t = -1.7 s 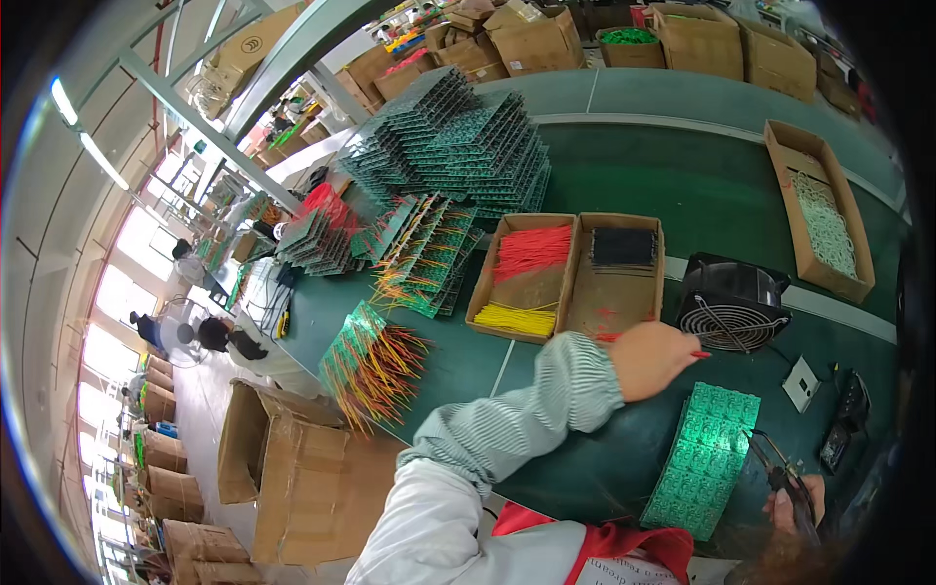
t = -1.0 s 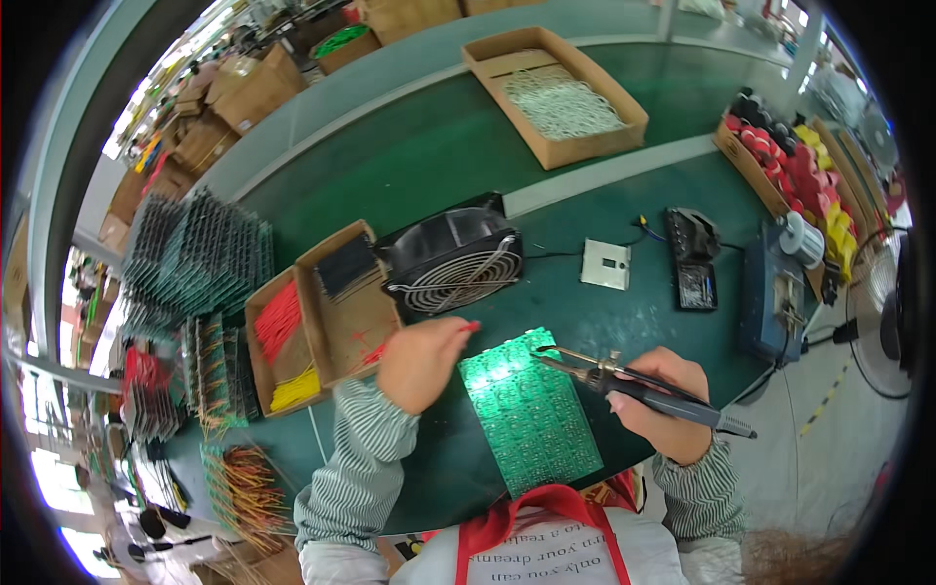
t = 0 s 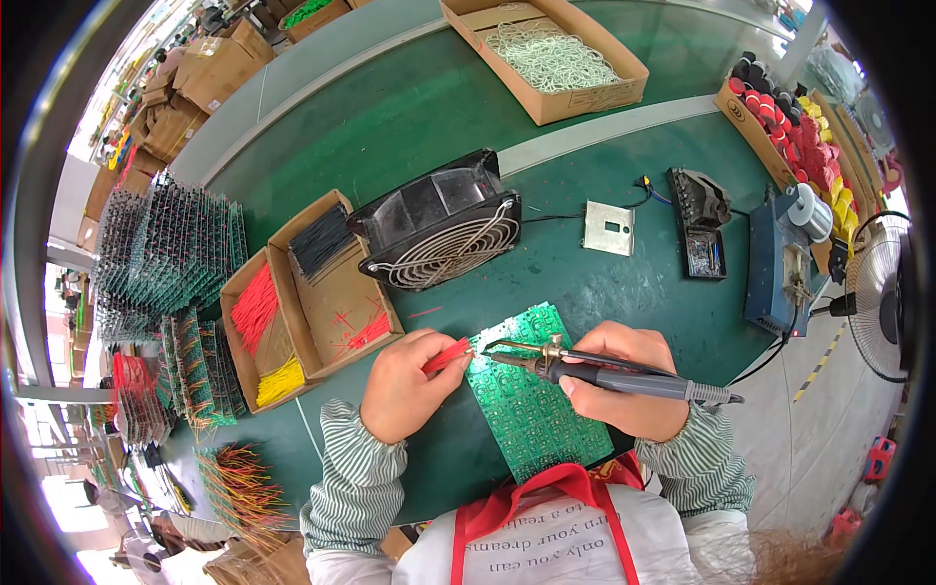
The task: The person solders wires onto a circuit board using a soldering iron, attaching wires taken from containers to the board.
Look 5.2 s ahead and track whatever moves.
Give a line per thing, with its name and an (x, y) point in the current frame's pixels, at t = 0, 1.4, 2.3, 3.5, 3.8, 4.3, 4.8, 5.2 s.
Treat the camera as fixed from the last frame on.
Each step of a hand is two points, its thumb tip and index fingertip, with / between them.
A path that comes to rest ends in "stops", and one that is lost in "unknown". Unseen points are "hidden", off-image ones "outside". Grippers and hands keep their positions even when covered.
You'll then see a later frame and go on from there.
soldering iron: (611, 377) (633, 367) (660, 364) (681, 357) (678, 354) (684, 354) (644, 407) (623, 412)
bunch of red wires: (446, 355) (471, 346) (492, 339) (523, 320) (523, 318) (524, 317) (458, 390) (462, 385)
left hand: (465, 362)/(455, 356) (486, 353)/(477, 345) (496, 345)/(488, 334) (527, 331)/(518, 323) (532, 329)/(521, 319) (529, 329)/(519, 321) (463, 389)/(457, 383) (475, 395)/(466, 386)
right hand: (569, 386)/(579, 366) (594, 371)/(602, 353) (625, 368)/(633, 350) (647, 361)/(654, 342) (645, 357)/(650, 340) (651, 356)/(659, 339) (608, 411)/(621, 393) (582, 419)/(595, 402)

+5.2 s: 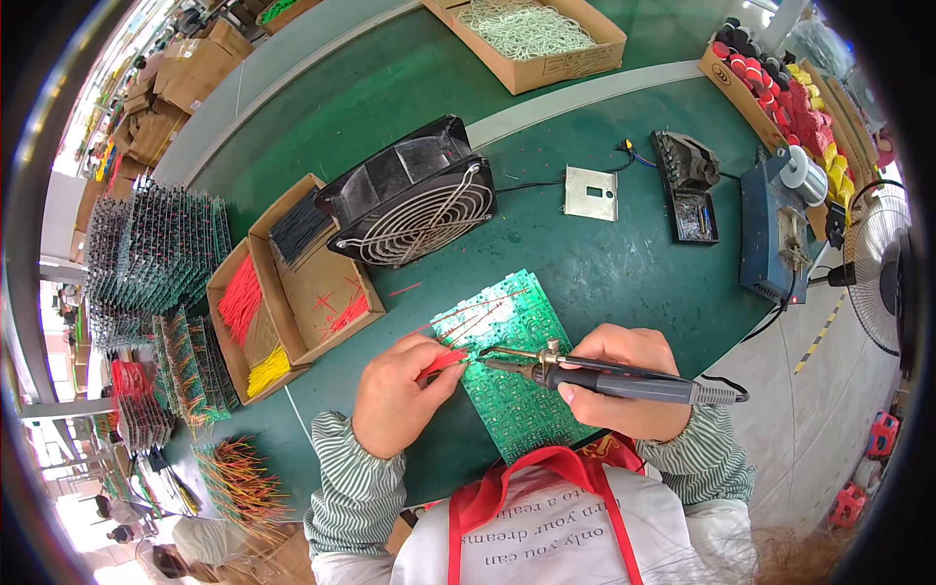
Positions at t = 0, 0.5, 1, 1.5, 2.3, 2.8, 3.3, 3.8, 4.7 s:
soldering iron: (611, 383) (627, 377) (645, 376) (647, 371) (661, 367) (674, 363) (686, 359) (681, 356) (629, 420)
bunch of red wires: (443, 361) (414, 345) (468, 352) (471, 350) (494, 340) (461, 326) (523, 324) (522, 321) (458, 394)
left hand: (457, 372)/(448, 363) (408, 355)/(401, 350) (481, 360)/(473, 352) (483, 358)/(474, 352) (505, 347)/(495, 341) (456, 326)/(447, 321) (529, 334)/(519, 325) (530, 331)/(519, 323) (472, 399)/(464, 391)
right hand: (567, 392)/(580, 373) (585, 385)/(599, 366) (604, 380)/(614, 363) (603, 376)/(615, 357) (625, 369)/(635, 352) (635, 366)/(647, 348) (653, 363)/(663, 343) (648, 360)/(657, 340) (594, 427)/(606, 409)

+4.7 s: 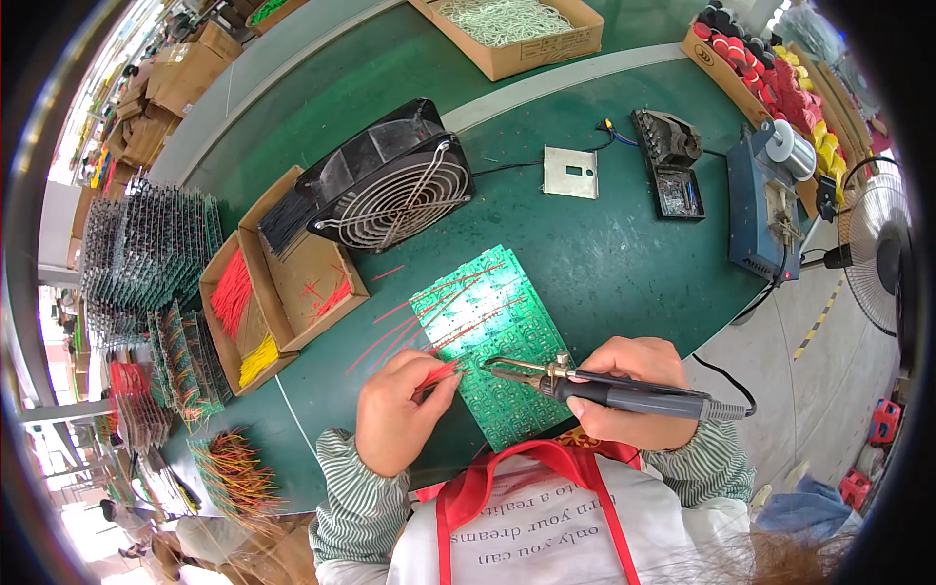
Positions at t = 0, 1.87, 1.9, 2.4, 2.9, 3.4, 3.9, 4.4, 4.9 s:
soldering iron: (611, 395) (639, 380) (639, 380) (666, 381) (658, 374) (679, 373) (683, 366) (679, 365) (691, 389)
bunch of red wires: (439, 374) (462, 365) (460, 364) (491, 352) (497, 346) (419, 332) (527, 334) (526, 330) (421, 319)
left hand: (453, 379)/(445, 371) (466, 372)/(458, 365) (460, 370)/(452, 363) (491, 359)/(483, 352) (502, 356)/(495, 347) (433, 338)/(428, 333) (528, 345)/(519, 334) (528, 343)/(520, 334) (428, 343)/(423, 335)
right hand: (575, 403)/(586, 384) (602, 393)/(614, 370) (604, 392)/(616, 370) (627, 382)/(639, 366) (619, 377)/(631, 362) (642, 375)/(655, 358) (647, 369)/(659, 351) (642, 369)/(654, 351) (651, 391)/(665, 374)

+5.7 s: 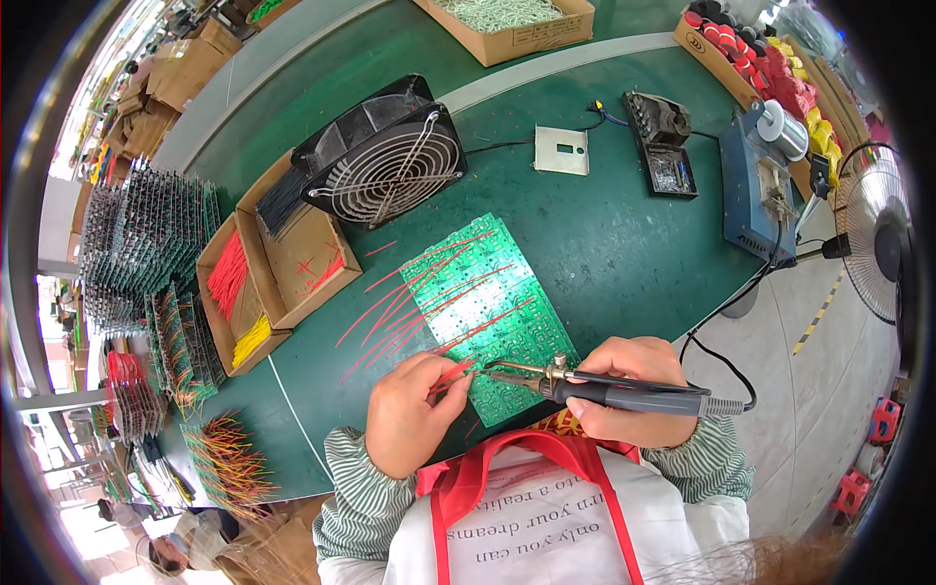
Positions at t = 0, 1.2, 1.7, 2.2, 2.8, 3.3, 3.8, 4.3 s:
soldering iron: (614, 395) (640, 380) (661, 385) (642, 386) (661, 382) (668, 376) (676, 370) (696, 373)
bunch of red wires: (452, 374) (478, 361) (374, 327) (473, 363) (376, 335) (509, 348) (503, 350) (518, 342)
left hand: (465, 382)/(453, 376) (489, 369)/(477, 367) (401, 346)/(393, 344) (482, 373)/(472, 364) (381, 340)/(378, 336) (507, 358)/(500, 351) (504, 361)/(494, 355) (515, 350)/(507, 343)
right hand: (574, 403)/(586, 387) (600, 388)/(617, 369) (619, 386)/(636, 370) (602, 391)/(617, 371) (621, 383)/(636, 369) (631, 378)/(645, 364) (639, 374)/(652, 360) (661, 375)/(672, 356)

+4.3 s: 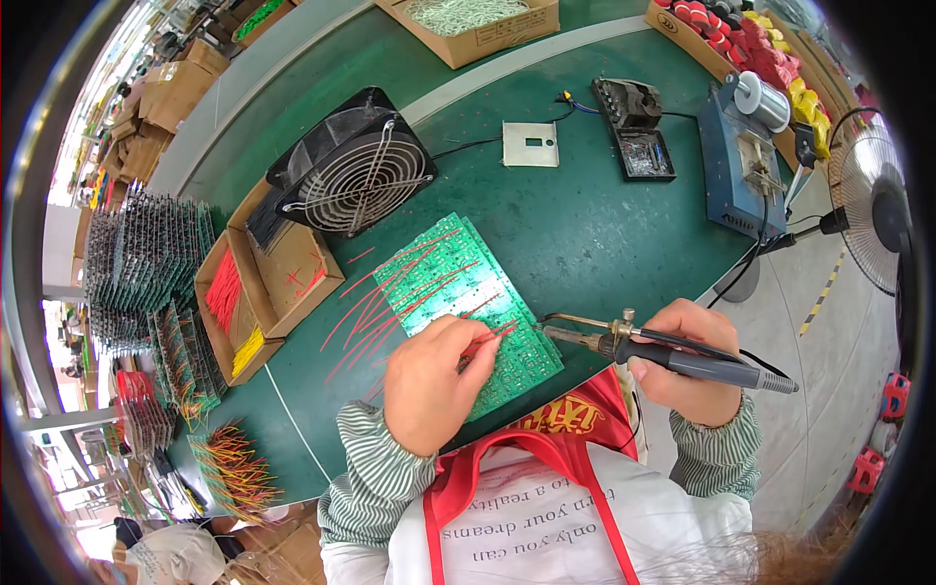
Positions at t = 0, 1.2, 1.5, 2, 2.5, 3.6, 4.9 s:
soldering iron: (674, 360) (679, 371) (631, 412) (601, 414) (625, 411) (625, 408) (618, 430)
bunch of red wires: (491, 336) (454, 336) (441, 401) (446, 407) (443, 405) (451, 402) (457, 389)
left hand: (489, 344)/(480, 338) (451, 343)/(443, 339) (442, 411)/(433, 404) (454, 410)/(445, 404) (448, 412)/(440, 406) (459, 408)/(448, 405) (464, 394)/(457, 388)
right hand: (636, 364)/(648, 344) (637, 374)/(652, 356) (593, 419)/(605, 403) (565, 427)/(577, 408) (584, 422)/(596, 402) (585, 416)/(598, 398) (584, 430)/(596, 417)

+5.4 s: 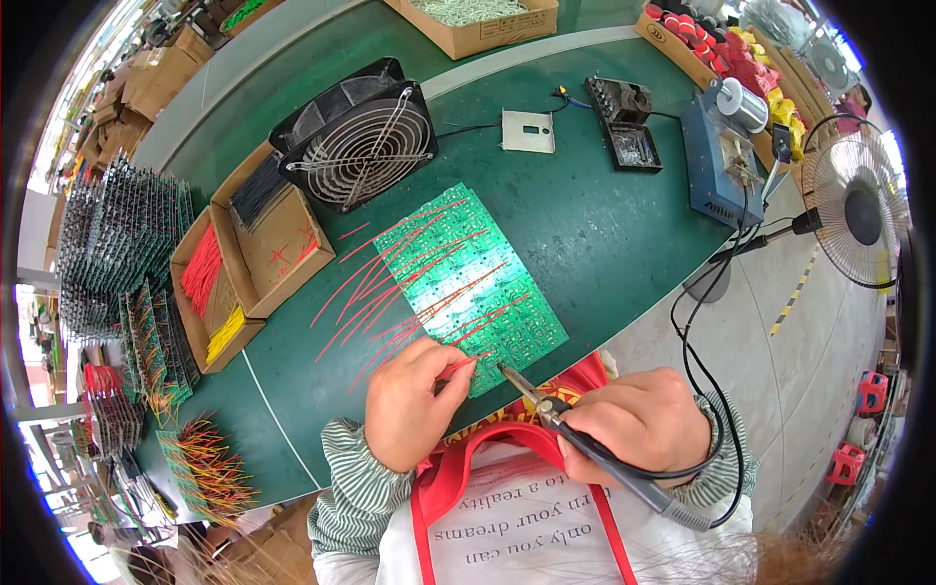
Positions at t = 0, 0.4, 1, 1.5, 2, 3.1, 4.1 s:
soldering iron: (603, 453) (645, 427) (624, 416) (616, 429) (601, 457) (616, 427) (630, 428)
right hand: (576, 432)/(584, 417) (605, 414)/(620, 400) (591, 411)/(596, 394) (590, 420)/(601, 403) (574, 448)/(579, 421) (589, 417)/(600, 406) (604, 419)/(611, 402)

